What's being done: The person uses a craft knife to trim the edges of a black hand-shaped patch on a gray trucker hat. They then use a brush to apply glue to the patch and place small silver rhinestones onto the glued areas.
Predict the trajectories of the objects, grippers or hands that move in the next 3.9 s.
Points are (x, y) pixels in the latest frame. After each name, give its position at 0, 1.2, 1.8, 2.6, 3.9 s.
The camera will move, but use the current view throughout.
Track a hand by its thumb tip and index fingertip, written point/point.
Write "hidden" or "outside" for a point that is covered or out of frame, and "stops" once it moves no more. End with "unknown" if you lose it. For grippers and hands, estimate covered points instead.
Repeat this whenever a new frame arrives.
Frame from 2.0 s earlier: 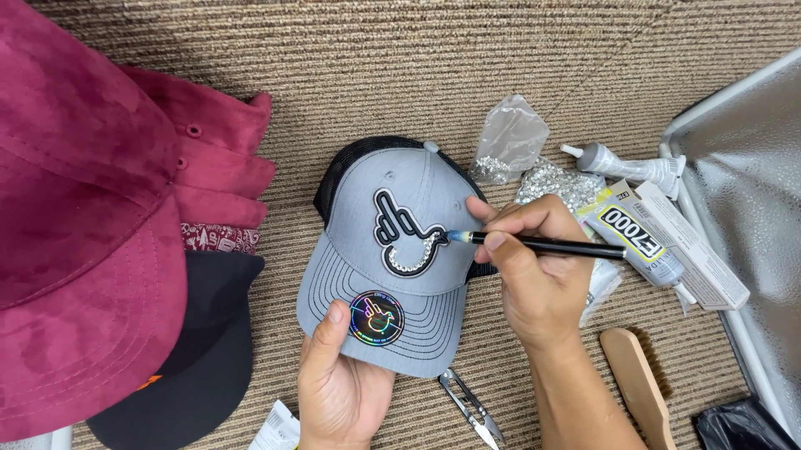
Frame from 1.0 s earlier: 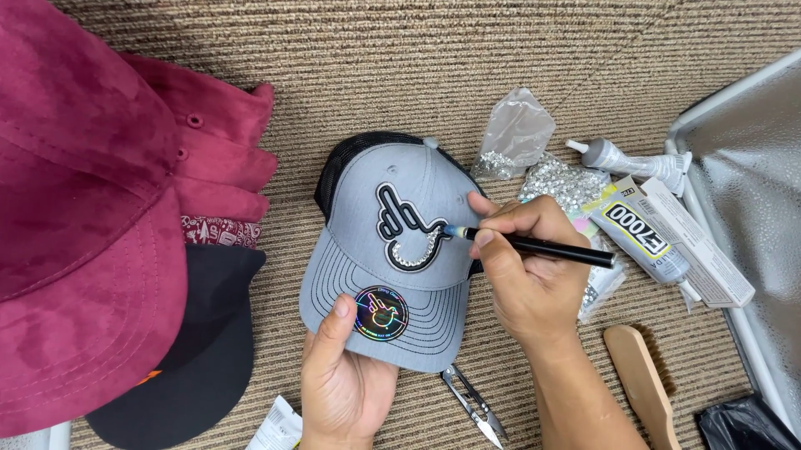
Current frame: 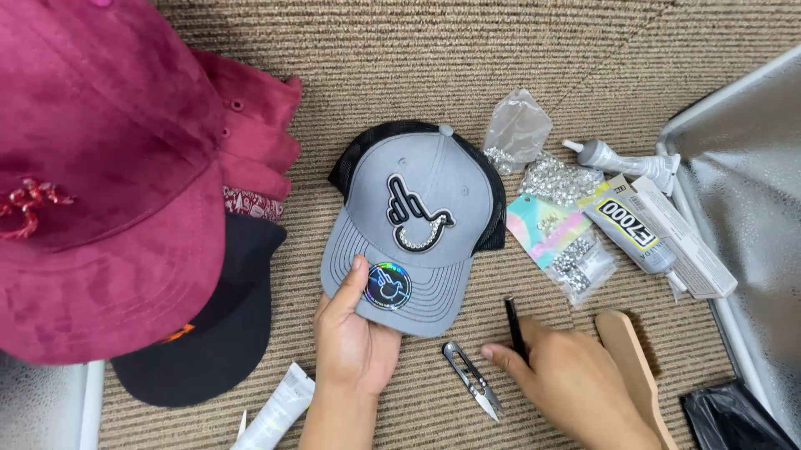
black pen with blue tip: (517, 335) (500, 328) stops
black metal thread snips: (472, 380) (558, 179) (539, 196) (505, 202) (502, 203)
left hand: (359, 266)/(371, 236) (378, 279)/(377, 238) (380, 280)/(375, 238) (387, 288)/(377, 247) (388, 286)/(375, 242)
right hand: (491, 349)/(531, 365) (520, 197)/(563, 173) (511, 195)/(509, 186) (468, 199)/(492, 192) (463, 202)/(489, 194)

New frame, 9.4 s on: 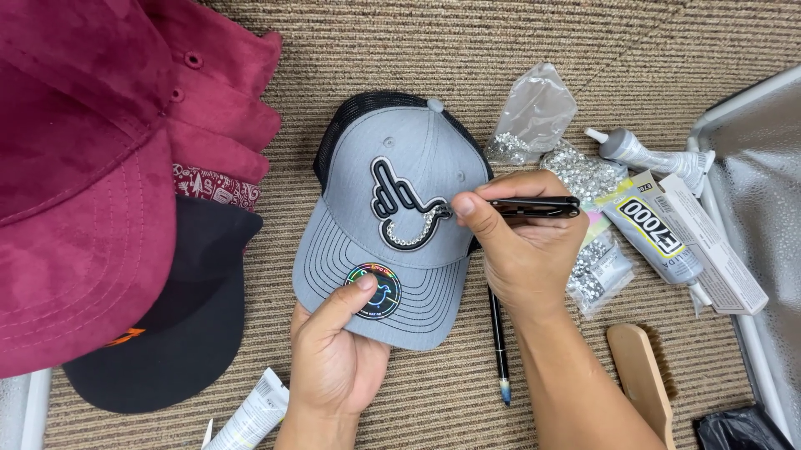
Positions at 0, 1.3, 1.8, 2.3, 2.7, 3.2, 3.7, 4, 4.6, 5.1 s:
black pen with blue tip: (499, 342) (499, 342) (499, 342) (499, 342) (638, 296) (544, 247) (532, 247) (531, 247) (547, 240) (533, 243)
black metal thread snips: (509, 207) (517, 202) (484, 334) (460, 431) stops
left hand: (368, 291)/(357, 243) (367, 289)/(356, 244) (370, 291)/(366, 247) (358, 280)/(359, 238) stops
right hand: (461, 206)/(491, 198) (477, 201)/(505, 189) (620, 381)/(660, 305) (498, 364)/(533, 382) (577, 300)/(593, 279) (488, 237)/(512, 233) (479, 234)/(501, 232) (474, 234)/(497, 233) (499, 230)/(525, 224) (474, 234)/(499, 228)

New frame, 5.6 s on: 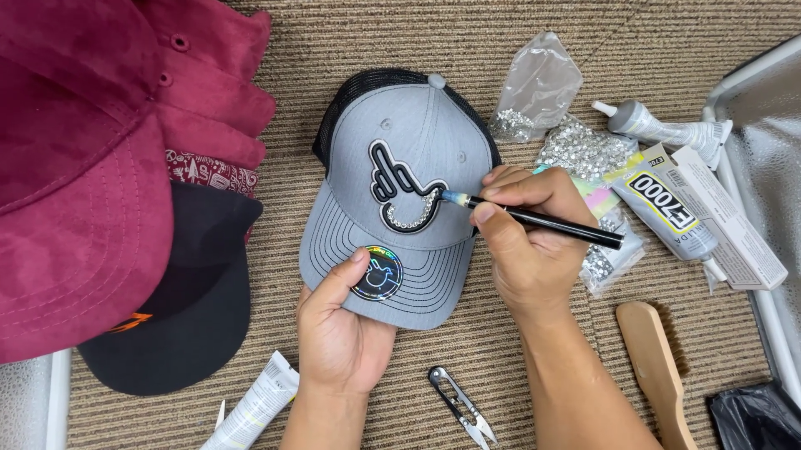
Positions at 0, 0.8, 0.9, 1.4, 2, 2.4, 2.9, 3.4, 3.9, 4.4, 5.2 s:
gray trucker cap with black mesh: (393, 198) (401, 206) (403, 205) (449, 205) (433, 226) (433, 226) (437, 216) (443, 209) (451, 212) (446, 211) (443, 210)
black pen with blue tip: (533, 217) (611, 210) (723, 221) (539, 344) (519, 348) stops
black metal thread snips: (461, 408) (461, 408) (461, 408) (461, 408) (461, 408) (461, 408) (461, 408) (452, 403) (660, 260) (550, 201) (538, 211)
left hand: (359, 262)/(358, 219) (361, 267)/(361, 223) (363, 267)/(364, 224) (417, 266)/(309, 238) (420, 309)/(350, 295) (445, 369)/(367, 226) (404, 309)/(357, 219) (418, 305)/(365, 212) (424, 309)/(374, 214) stops
right hand: (477, 212)/(499, 204) (596, 206)/(595, 201) (739, 211)/(726, 211) (520, 360)/(573, 355) (546, 355)/(559, 359) (546, 353)/(557, 356) (508, 390)/(514, 388) (464, 422)/(479, 410) (617, 274)/(621, 261) (521, 207)/(558, 181) (512, 208)/(543, 204)

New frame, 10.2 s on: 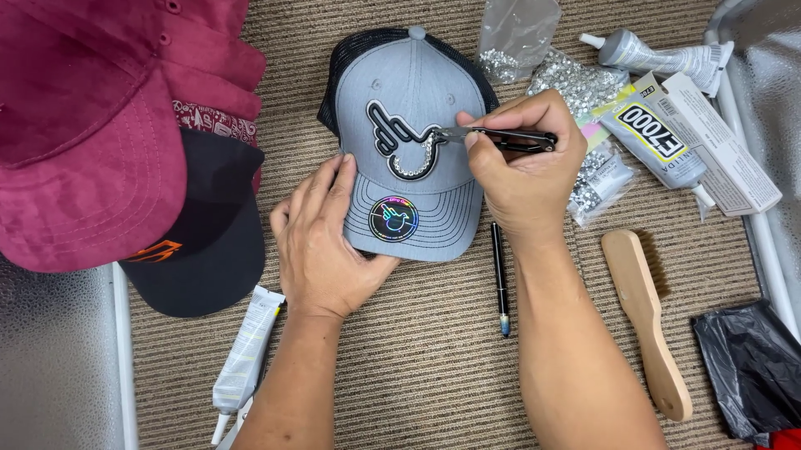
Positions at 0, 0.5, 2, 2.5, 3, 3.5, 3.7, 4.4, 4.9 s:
black metal thread snips: (498, 138) (497, 138) (494, 133) (497, 133) (495, 139) (511, 132) (585, 118) (494, 143) (494, 146)
right hand: (473, 135)/(502, 128) (470, 136)/(500, 129) (467, 131)/(494, 126) (471, 134)/(501, 124) (466, 137)/(496, 130) (488, 131)/(522, 117) (575, 119)/(620, 86) (478, 140)/(512, 132) (482, 147)/(517, 132)

